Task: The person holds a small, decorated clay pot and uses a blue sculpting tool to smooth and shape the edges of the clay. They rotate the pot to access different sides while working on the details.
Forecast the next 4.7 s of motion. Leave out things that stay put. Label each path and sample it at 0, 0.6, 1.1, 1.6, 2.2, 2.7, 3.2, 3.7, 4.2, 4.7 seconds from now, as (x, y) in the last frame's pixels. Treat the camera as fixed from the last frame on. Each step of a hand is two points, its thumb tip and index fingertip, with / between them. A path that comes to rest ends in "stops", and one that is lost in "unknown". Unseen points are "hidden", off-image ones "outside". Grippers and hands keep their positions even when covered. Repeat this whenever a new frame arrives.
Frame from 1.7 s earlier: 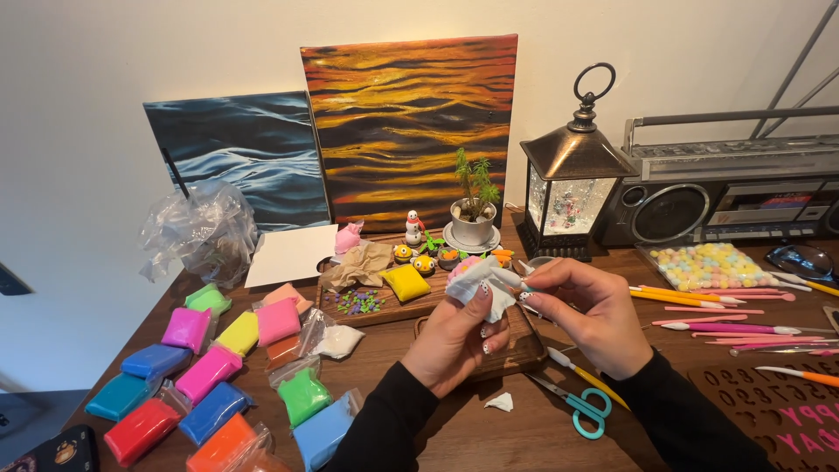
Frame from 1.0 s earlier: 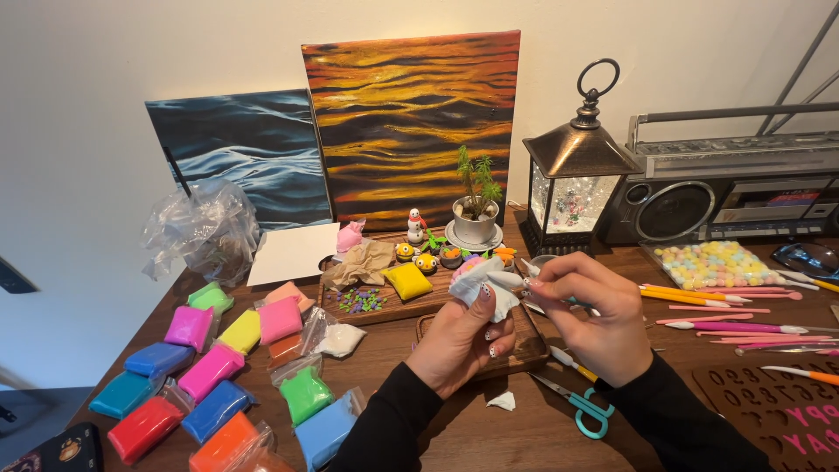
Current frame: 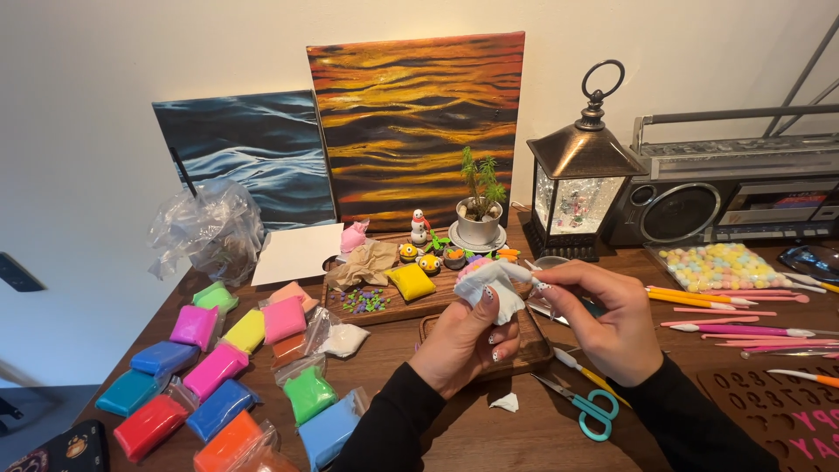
blue sculpting tool: (561, 291) (563, 293) (559, 288) (555, 288) (547, 295) (550, 295) (549, 291) (547, 292) (545, 297) (544, 306)
left hand: (495, 292)/(522, 287) (496, 293)/(522, 299) (497, 294)/(528, 290) (512, 310)/(505, 310) (525, 311)/(512, 301) (523, 309)/(509, 315) (521, 309)/(513, 309) (521, 308)/(510, 315) (521, 310)/(509, 315) (515, 309)/(503, 296)
right hand: (545, 289)/(532, 278) (539, 297)/(539, 288) (553, 286)/(542, 286) (558, 279)/(551, 291) (543, 298)/(531, 292) (547, 299)/(543, 291) (548, 293)/(542, 293) (541, 298)/(540, 292) (541, 300)/(540, 297) (538, 307)/(532, 303)

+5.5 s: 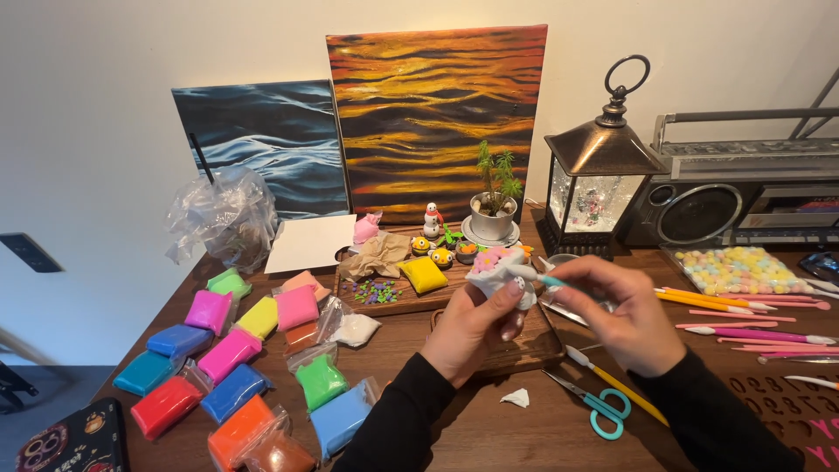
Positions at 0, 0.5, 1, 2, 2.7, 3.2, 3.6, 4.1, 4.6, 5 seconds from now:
white clay pot with pink flowers: (499, 275) (500, 280) (497, 278) (500, 276) (500, 276) (499, 276) (511, 261) (491, 251) stops
left hand: (521, 283)/(529, 279) (523, 293)/(536, 272) (522, 292)/(533, 281) (533, 302)/(535, 286) (535, 303)/(532, 289) (531, 299)/(518, 274) (512, 286)/(524, 261) (499, 279)/(509, 249) (506, 281)/(509, 252) (512, 282)/(510, 259)
right hand: (558, 287)/(546, 275) (570, 284)/(554, 277) (566, 287)/(551, 288) (568, 294)/(567, 281) (566, 297)/(566, 289) (566, 293)/(563, 290) (575, 278)/(569, 283) (552, 291)/(546, 297) (555, 294)/(562, 296) (550, 302)/(558, 301)

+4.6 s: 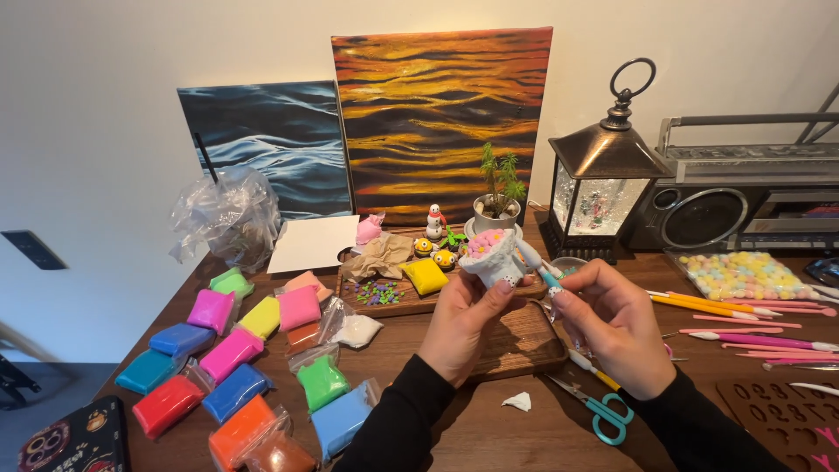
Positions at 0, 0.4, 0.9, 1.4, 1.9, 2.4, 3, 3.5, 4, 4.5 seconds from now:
right hand: (557, 297)/(565, 298) (552, 304)/(561, 303) (549, 303)/(564, 304) (558, 297)/(562, 299) (555, 297)/(567, 303) (554, 295)/(569, 304) (566, 287)/(581, 304) (557, 297)/(549, 302) (560, 294)/(560, 293) (561, 293)/(565, 289)

